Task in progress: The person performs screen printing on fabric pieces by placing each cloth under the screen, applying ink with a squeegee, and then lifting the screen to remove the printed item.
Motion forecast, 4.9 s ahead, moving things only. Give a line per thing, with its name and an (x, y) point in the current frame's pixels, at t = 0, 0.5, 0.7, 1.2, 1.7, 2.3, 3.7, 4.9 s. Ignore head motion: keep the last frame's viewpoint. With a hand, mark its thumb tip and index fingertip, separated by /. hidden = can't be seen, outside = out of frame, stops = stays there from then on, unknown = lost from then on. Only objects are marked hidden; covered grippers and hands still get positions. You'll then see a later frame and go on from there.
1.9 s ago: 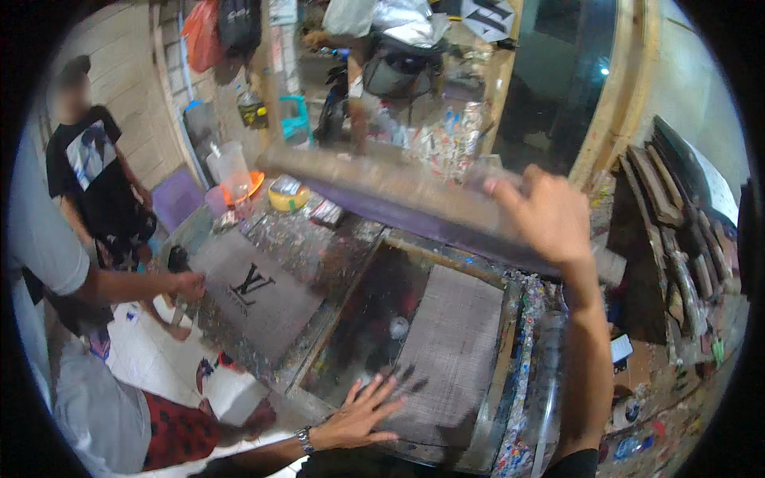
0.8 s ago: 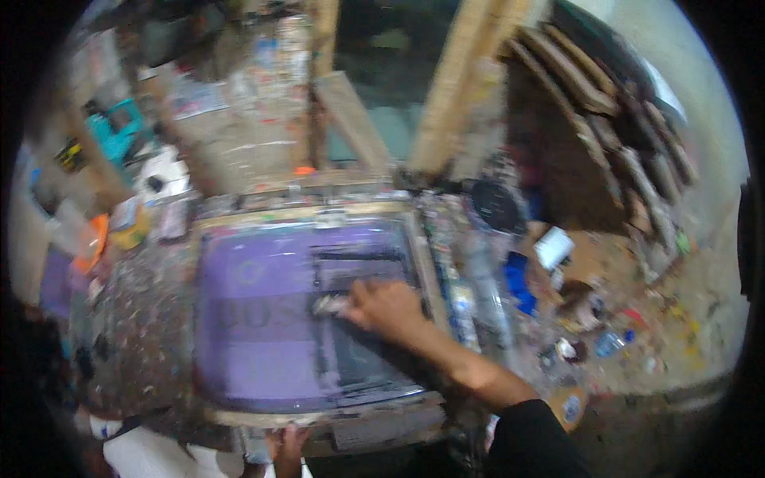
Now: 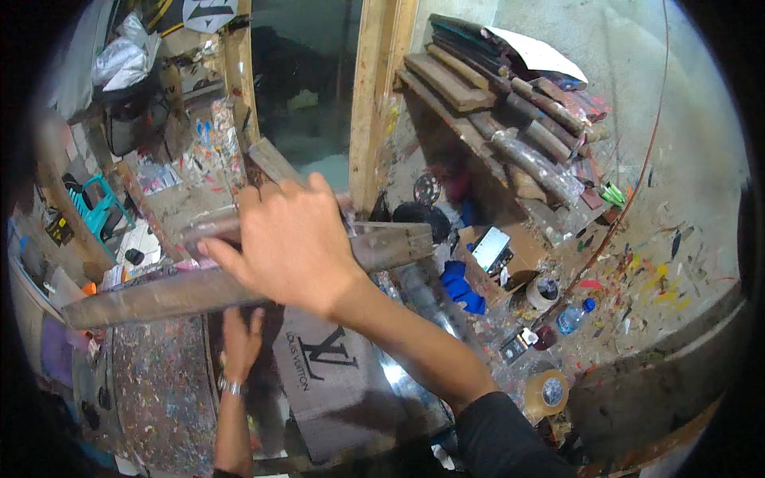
wooden printing screen with purple mesh: (257, 275) (204, 225) (181, 241) (192, 211) (173, 286) (262, 353) (196, 255) (190, 209)
ink-stained wooden squeegee: (239, 225) (245, 126) (223, 135) (234, 112) (246, 222) (340, 367) (238, 187) (235, 114)
grey woven fabric piece: (335, 376) (280, 367) (169, 400) (134, 403) stops
grey woven fabric piece: hidden (308, 359) (308, 359) (308, 359) (308, 359) (308, 359) (325, 357) (133, 410)
left hand: (251, 321)/(231, 303) (223, 347)/(215, 331) (122, 412)/(99, 399) (345, 454)/(334, 424) (279, 431)/(245, 398) (265, 437)/(260, 431) (271, 314)/(258, 291) (349, 450)/(333, 418)
right hand: (214, 252)/(255, 220) (208, 144)/(272, 127) (196, 143)/(260, 127) (204, 128)/(263, 121) (219, 246)/(269, 217) (335, 375)/(330, 363) (210, 200)/(269, 182) (213, 117)/(273, 122)

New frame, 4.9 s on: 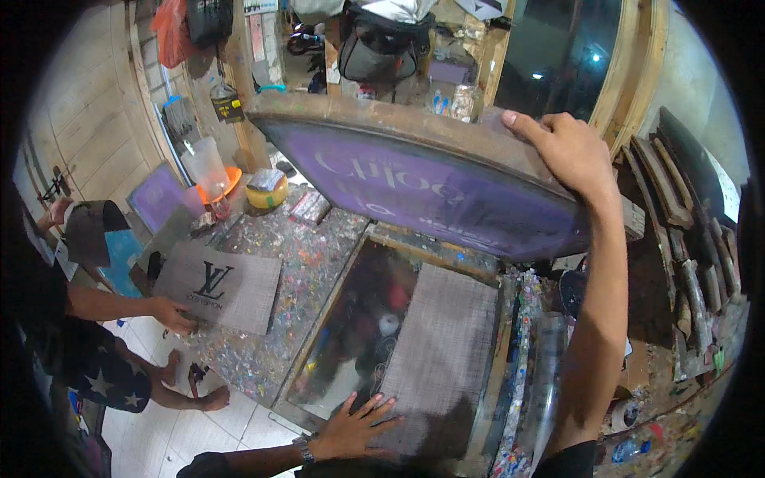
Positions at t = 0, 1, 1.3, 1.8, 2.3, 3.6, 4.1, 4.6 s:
wooden printing screen with purple mesh: (436, 177) (392, 323) (373, 324) (394, 324) (397, 324) (389, 324) (387, 327) (386, 333)
ink-stained wooden squeegee: (520, 123) (420, 408) (420, 408) (420, 408) (420, 408) (420, 408) (428, 345) (431, 379)
small ink scoop: hidden hidden hidden (570, 298) (583, 307) (561, 299) hidden hidden
left hand: (390, 450)/(402, 418) (334, 396)/(327, 383) (334, 396)/(324, 391) (324, 397)/(323, 388) (323, 393)/(321, 382) (312, 382)/(301, 373) (310, 397)/(300, 382) (314, 405)/(309, 401)
right hand: (511, 116)/(545, 151) (583, 309)/(592, 310) (595, 307)/(599, 308) (578, 295)/(575, 298) (593, 303)/(589, 306) (548, 316)/(556, 315) (423, 343)/(433, 326) (433, 383)/(438, 374)

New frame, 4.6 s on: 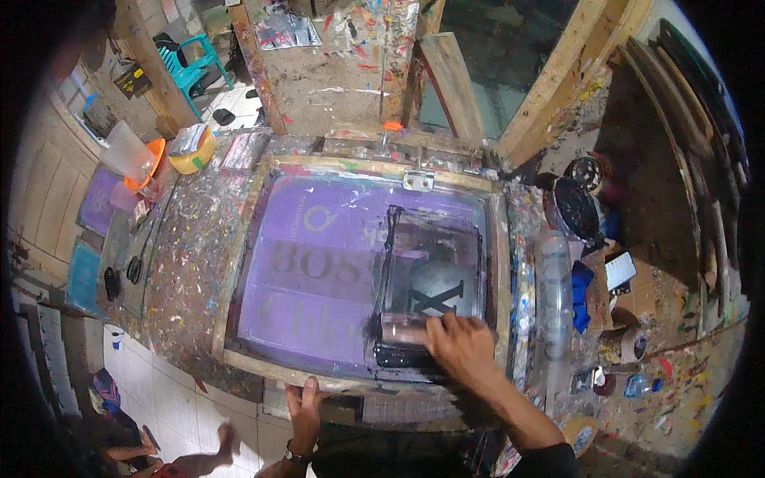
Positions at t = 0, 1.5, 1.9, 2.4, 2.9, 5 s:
wooden printing screen with purple mesh: (365, 275) (384, 236) (430, 117) (366, 136) (349, 277) (428, 122)
ink-stained wooden squeegee: (428, 330) (495, 183) (499, 4) (510, 56) (424, 340) (490, 29)
grey woven fabric piece: (412, 410) (412, 410) (419, 302) (165, 353) (55, 377) (55, 377)
grey woven fabric piece: hidden hidden hidden (424, 363) (424, 363) (276, 302)
left hand: (307, 380)/(302, 374) (354, 265)/(329, 224) (396, 245)/(395, 220) (174, 283)/(142, 260) (346, 377)/(344, 364) (182, 291)/(168, 275)
right hand: (431, 333)/(435, 323) (478, 224)/(551, 200) (500, 11)/(546, 52) (545, 70)/(583, 75) (424, 359)/(446, 338) (506, 32)/(555, 73)

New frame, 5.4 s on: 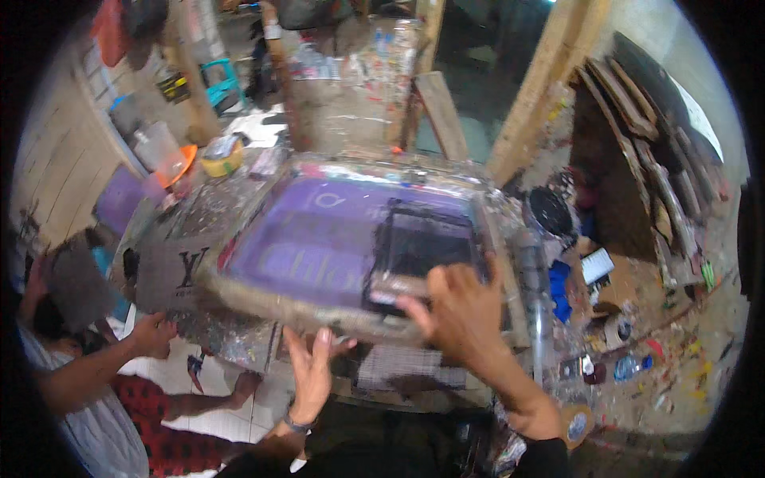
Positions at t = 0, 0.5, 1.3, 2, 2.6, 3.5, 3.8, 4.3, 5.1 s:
wooden printing screen with purple mesh: (365, 251) (369, 265) (363, 268) (368, 264) (371, 267) (405, 128) (406, 109) (383, 170) (353, 253)
ink-stained wooden squeegee: (416, 290) (416, 287) (434, 276) (419, 267) (416, 340) (449, 82) (467, 50) (453, 153) (419, 304)
grey woven fabric piece: (412, 367) (412, 367) (412, 367) (412, 367) (412, 367) (415, 297) (360, 289) (153, 256) (153, 256)
left hand: (326, 326)/(305, 303) (323, 361)/(318, 346) (326, 355)/(325, 347) (327, 352)/(326, 347) (323, 357)/(323, 348) (393, 242)/(392, 215) (293, 257)/(290, 235) (393, 387)/(403, 351) (323, 329)/(319, 320)
right hand: (415, 299)/(445, 281) (416, 288)/(424, 281) (428, 284)/(449, 275) (415, 275)/(429, 256) (416, 338)/(426, 329) (453, 81)/(501, 108) (470, 47)/(507, 72) unknown

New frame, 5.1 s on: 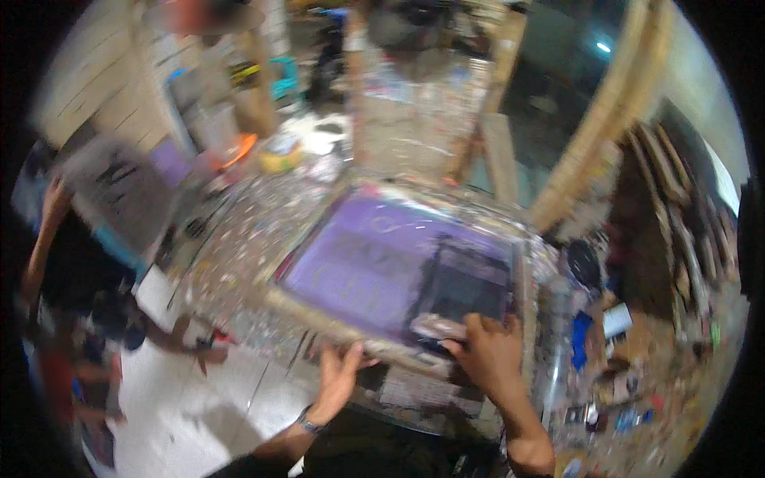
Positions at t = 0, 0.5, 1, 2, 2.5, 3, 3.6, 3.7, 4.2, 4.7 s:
wooden printing screen with purple mesh: (400, 275) (405, 286) (406, 284) (443, 166) (477, 141) (470, 144) (461, 148) (452, 143) (462, 195) (427, 291)
ink-stained wooden squeegee: (454, 331) (460, 272) (449, 340) (532, 118) hidden hidden hidden (558, 94) (523, 177) (442, 356)
grey woven fabric piece: (424, 392) (424, 392) (424, 392) (444, 324) (358, 317) (313, 305) (258, 269) stops
left hand: (358, 341)/(352, 332) (342, 360)/(336, 357) (341, 370)/(336, 370) (433, 263)/(436, 244) (282, 293)/(272, 283) (254, 301)/(245, 300) (368, 397)/(371, 358) (398, 420)/(412, 384) (399, 393)/(396, 343) (335, 360)/(329, 347)
right hand: (447, 339)/(472, 328) (457, 280)/(466, 271) (439, 355)/(459, 349) (536, 126)/(565, 143) (575, 81)/(581, 94) unknown

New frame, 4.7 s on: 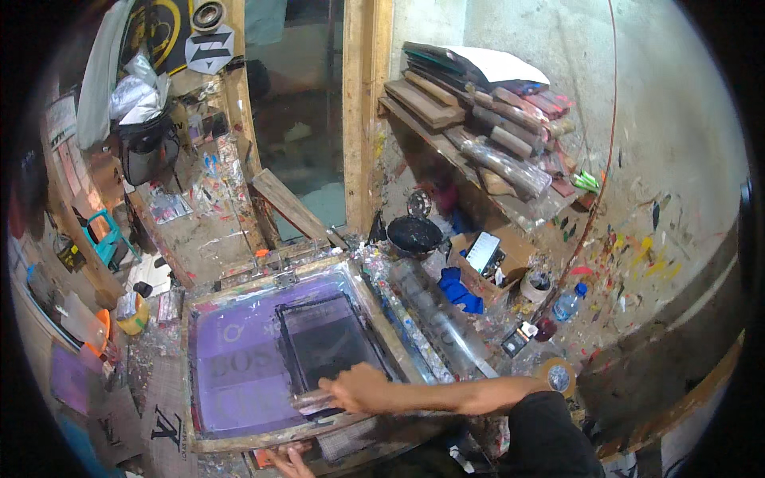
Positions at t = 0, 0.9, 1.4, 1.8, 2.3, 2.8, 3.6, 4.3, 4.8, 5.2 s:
wooden printing screen with purple mesh: (293, 353) (277, 357) (276, 361) (276, 361) (276, 361) (276, 361) (276, 361) (243, 248) (226, 235) (222, 232)
ink-stained wooden squeegee: (332, 398) (343, 400) (337, 404) (337, 404) (325, 377) (321, 367) (333, 397) (238, 190) (267, 138) (252, 141)
grey woven fabric piece: (359, 437) (359, 437) (359, 437) (359, 437) (359, 437) (359, 437) (359, 437) (332, 363) (248, 382) (134, 407)
left hand: (285, 451)/(273, 445) (288, 445)/(284, 440) (318, 473)/(350, 467) outside (293, 450)/(260, 420) (297, 456)/(269, 446) (291, 459)/(265, 452) (290, 327)/(275, 307) (198, 405)/(181, 397) (193, 456)/(170, 454)
right hand: (330, 404)/(326, 384) (358, 421)/(359, 406) outside outside (340, 386)/(341, 369) (343, 366)/(336, 360) (348, 414)/(354, 395) (238, 191)/(282, 181) (255, 139)/(289, 132) (239, 147)/(273, 137)

